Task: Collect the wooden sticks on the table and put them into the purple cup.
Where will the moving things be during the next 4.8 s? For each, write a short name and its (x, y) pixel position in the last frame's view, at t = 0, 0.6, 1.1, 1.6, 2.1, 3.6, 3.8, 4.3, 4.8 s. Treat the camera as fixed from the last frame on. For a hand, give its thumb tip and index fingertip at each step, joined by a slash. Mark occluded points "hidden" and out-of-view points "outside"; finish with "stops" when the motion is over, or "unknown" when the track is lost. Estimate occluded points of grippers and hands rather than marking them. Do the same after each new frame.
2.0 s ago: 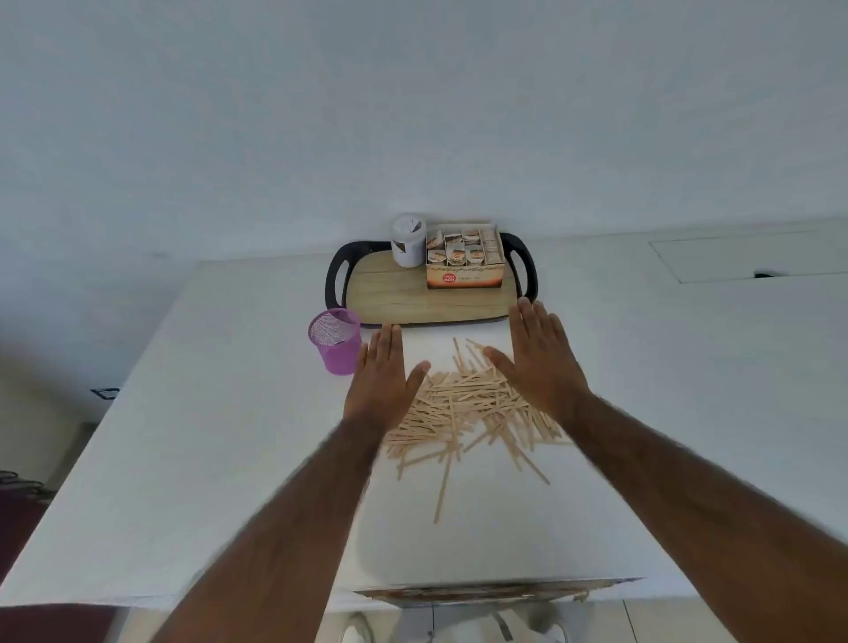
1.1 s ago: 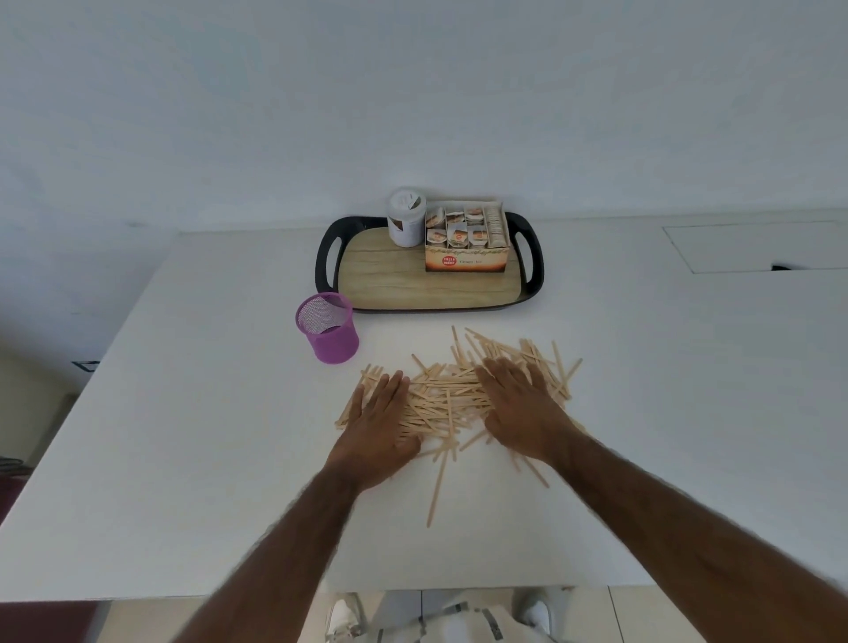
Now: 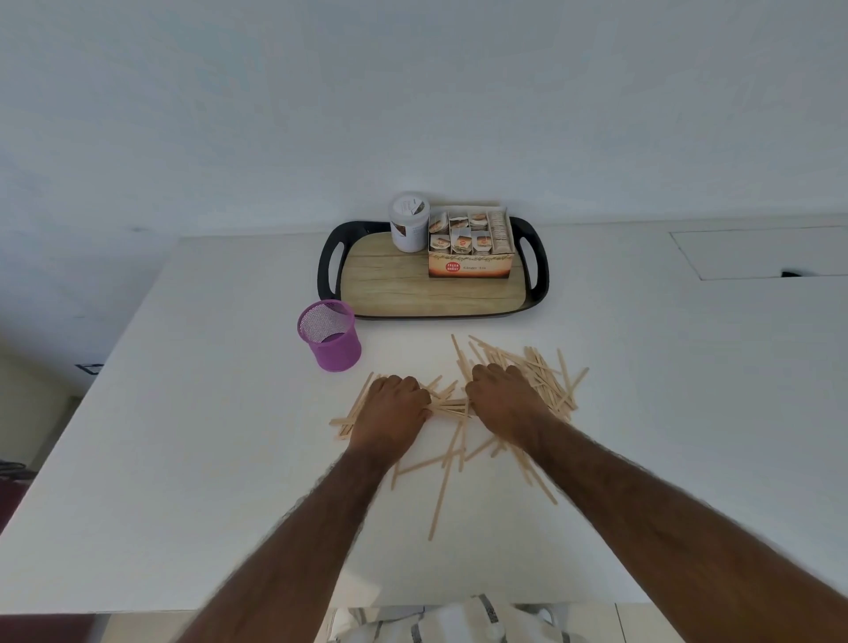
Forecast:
bundle of wooden sticks: (449, 403) (460, 350) (430, 341) (423, 345) (431, 329) (446, 337) (447, 334) (446, 337) (433, 357)
left hand: (427, 403)/(428, 400) (420, 372)/(426, 378) (427, 347)/(439, 345) (425, 349)/(438, 339) (433, 332)/(445, 323) (432, 330)/(454, 334) (435, 331)/(454, 329) (430, 318)/(455, 321) (414, 331)/(426, 353)
right hand: (480, 397)/(477, 396) (488, 348)/(485, 354) (441, 350)/(435, 357) (432, 357)/(425, 376) (433, 340)/(425, 345) (415, 319)/(417, 338) (430, 317)/(410, 325) (418, 334)/(414, 323) (449, 317)/(451, 348)

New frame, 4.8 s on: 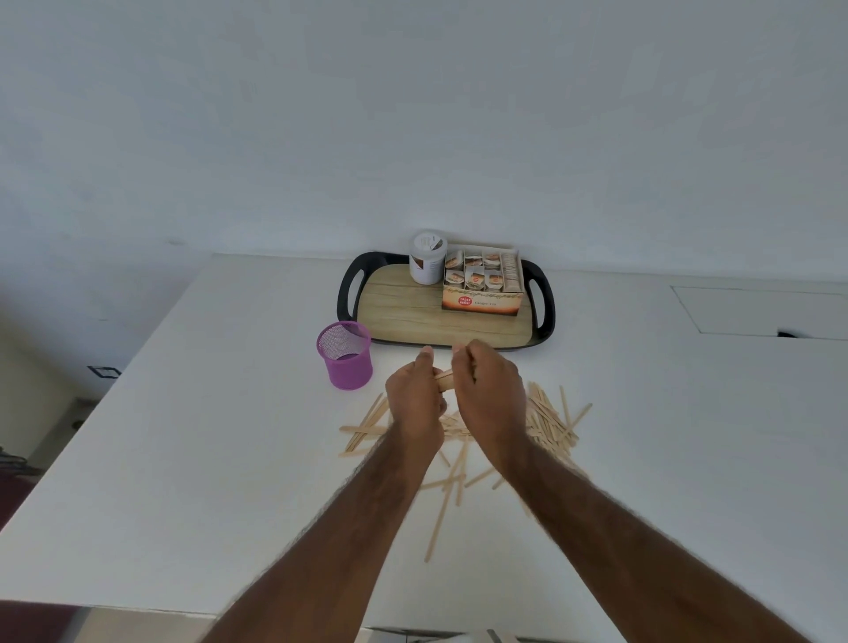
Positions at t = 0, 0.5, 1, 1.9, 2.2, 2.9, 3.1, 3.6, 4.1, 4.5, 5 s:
bundle of wooden sticks: (444, 381) (458, 396) (382, 350) (346, 355) stops
bundle of wooden sticks: hidden hidden (465, 428) (465, 428) (453, 428) (462, 426) (464, 418) (469, 409) (470, 397) (470, 390) (466, 373)
left hand: (428, 355)/(437, 376) (439, 375)/(447, 399) (366, 336)/(374, 344) (353, 319)/(337, 321) (409, 440)/(374, 412) (419, 441)/(415, 424) (421, 436)/(409, 424) (408, 421)/(404, 425) (414, 401)/(417, 406) (411, 394)/(418, 402) (412, 386)/(421, 393)
right hand: (463, 344)/(462, 371) (479, 374)/(477, 393) (515, 402)/(527, 401) (533, 426)/(556, 408) (510, 419)/(519, 405) (484, 446)/(504, 410) (491, 433)/(509, 410) (516, 417)/(509, 414) (513, 401)/(508, 406) (500, 397)/(501, 407) (467, 381)/(473, 399)

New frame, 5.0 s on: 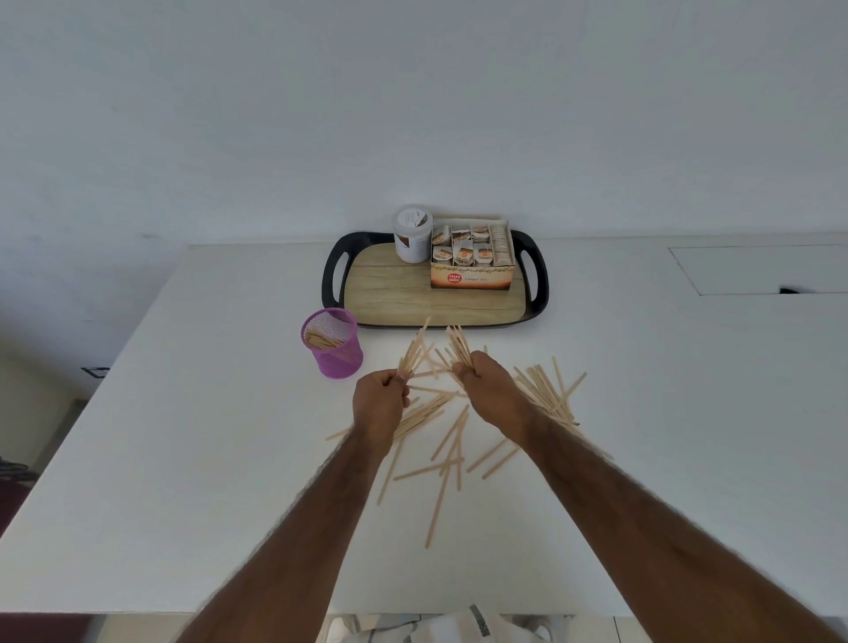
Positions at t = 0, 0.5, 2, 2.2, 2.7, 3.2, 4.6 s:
bundle of wooden sticks: (457, 355) (419, 365) (493, 343) (491, 325) (450, 334) (448, 329) (445, 338)
left hand: (402, 372)/(411, 379) (412, 371)/(425, 376) (463, 370)/(481, 368) (420, 361)/(460, 364) (396, 332)/(442, 317) (405, 327)/(451, 324) (432, 330)/(452, 326)
right hand: (459, 364)/(465, 382) (422, 379)/(435, 393) (485, 330)/(476, 345) (481, 302)/(473, 320) (414, 312)/(420, 335) (415, 308)/(418, 350) (427, 301)/(416, 316)

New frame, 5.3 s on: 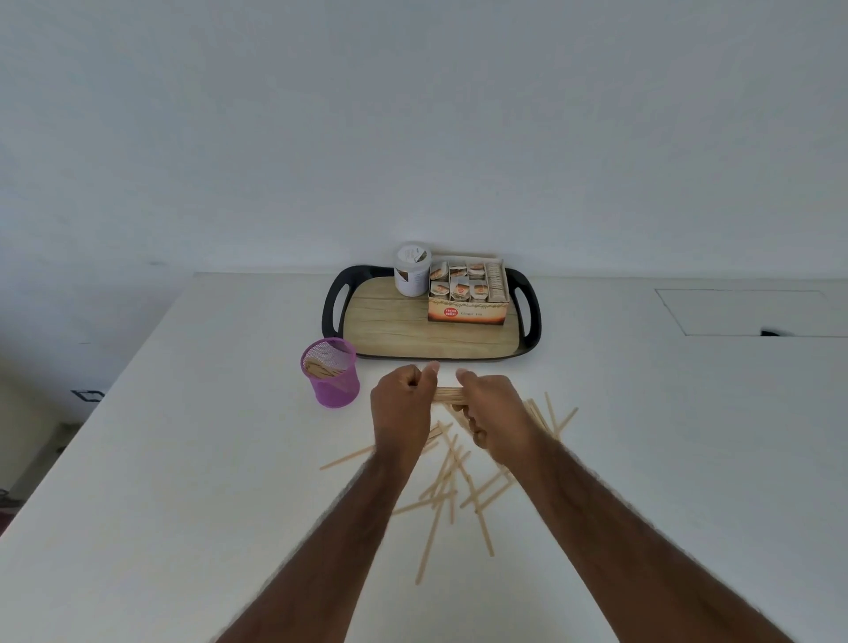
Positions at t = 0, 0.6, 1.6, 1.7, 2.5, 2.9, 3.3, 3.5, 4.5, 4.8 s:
bundle of wooden sticks: (448, 395) (455, 387) (415, 401) (417, 391) (332, 358) (332, 358) (333, 369) stops
bundle of wooden sticks: hidden hidden hidden hidden hidden hidden (498, 435) (510, 438) (467, 426) (460, 424)
left hand: (432, 364)/(420, 400) (437, 369)/(441, 391) (382, 389)/(394, 412) (369, 413)/(372, 421) (363, 462)/(334, 429) (353, 461)/(334, 427) (376, 469)/(361, 443) (408, 477)/(390, 451) (410, 445)/(407, 450) (410, 434)/(406, 443)
right hand: (460, 377)/(455, 402) (473, 362)/(485, 392) (441, 394)/(440, 392) (437, 383)/(436, 383) (333, 334)/(328, 336) (334, 336)/(333, 344) (496, 396)/(492, 394) (554, 441)/(551, 436) (498, 437)/(497, 434) (502, 429)/(496, 432)

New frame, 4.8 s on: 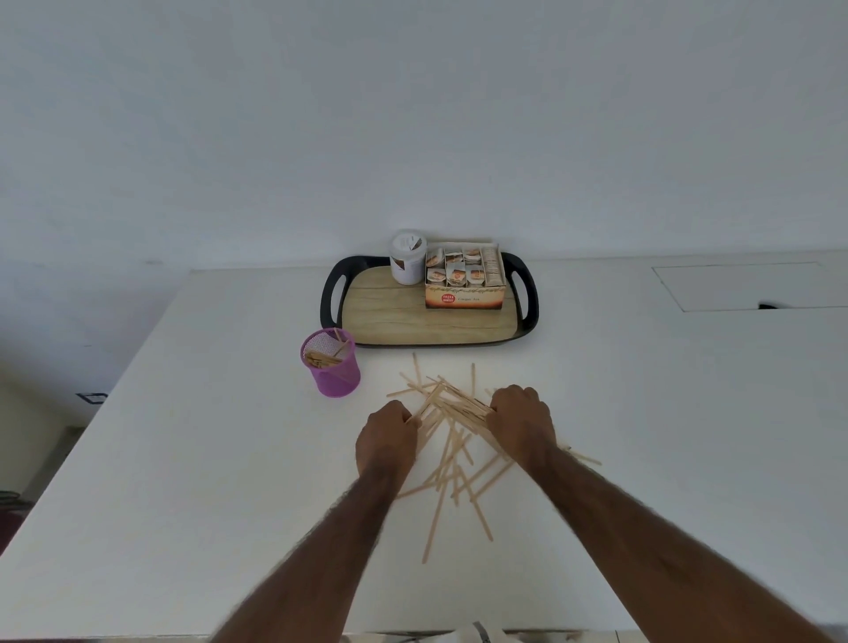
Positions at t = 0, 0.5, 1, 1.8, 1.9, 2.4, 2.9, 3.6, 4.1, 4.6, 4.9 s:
bundle of wooden sticks: (461, 407) (463, 391) (446, 377) (467, 375) (479, 367) (471, 354) (482, 350) (427, 397) (431, 406) (462, 366) (473, 326)
left hand: (412, 419)/(408, 428) (413, 408)/(414, 414) (433, 398)/(433, 405) (453, 399)/(462, 397) (446, 397)/(461, 405) (433, 392)/(462, 390) (412, 389)/(424, 389) (389, 374)/(431, 378) (374, 373)/(423, 389) (392, 369)/(435, 380) (413, 382)/(462, 375)
right hand: (502, 410)/(497, 413) (497, 395)/(490, 402) (465, 380)/(463, 385) (459, 358)/(458, 376) (469, 348)/(467, 368) (456, 332)/(457, 350) (469, 322)/(468, 340) (434, 396)/(431, 390) (441, 410)/(432, 394) (444, 353)/(454, 374) (451, 301)/(445, 321)

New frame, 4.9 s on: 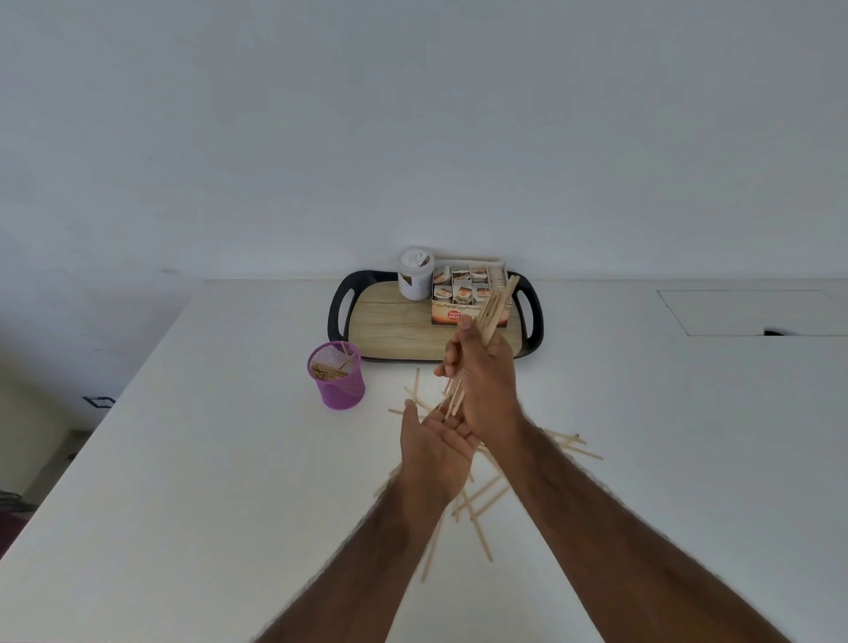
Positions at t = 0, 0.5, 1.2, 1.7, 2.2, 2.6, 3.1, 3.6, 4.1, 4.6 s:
bundle of wooden sticks: (478, 345) (447, 376) (457, 374) (456, 384) (447, 393) (450, 395) (457, 403) (457, 406) (466, 397) (459, 407)
left hand: (418, 397)/(467, 393) (421, 369)/(446, 356) (452, 379)/(472, 396) (437, 374)/(445, 392) (419, 361)/(427, 393) (423, 368)/(430, 393) (440, 383)/(449, 419) (440, 375)/(433, 417) (413, 361)/(445, 383) (439, 381)/(433, 421)
right hand: (457, 319)/(452, 339) (422, 337)/(430, 364) (442, 345)/(431, 361) (451, 355)/(441, 370) (467, 367)/(463, 395) (459, 377)/(462, 393) (475, 371)/(476, 397) (470, 381)/(464, 400) (484, 372)/(487, 404) (473, 376)/(471, 411)

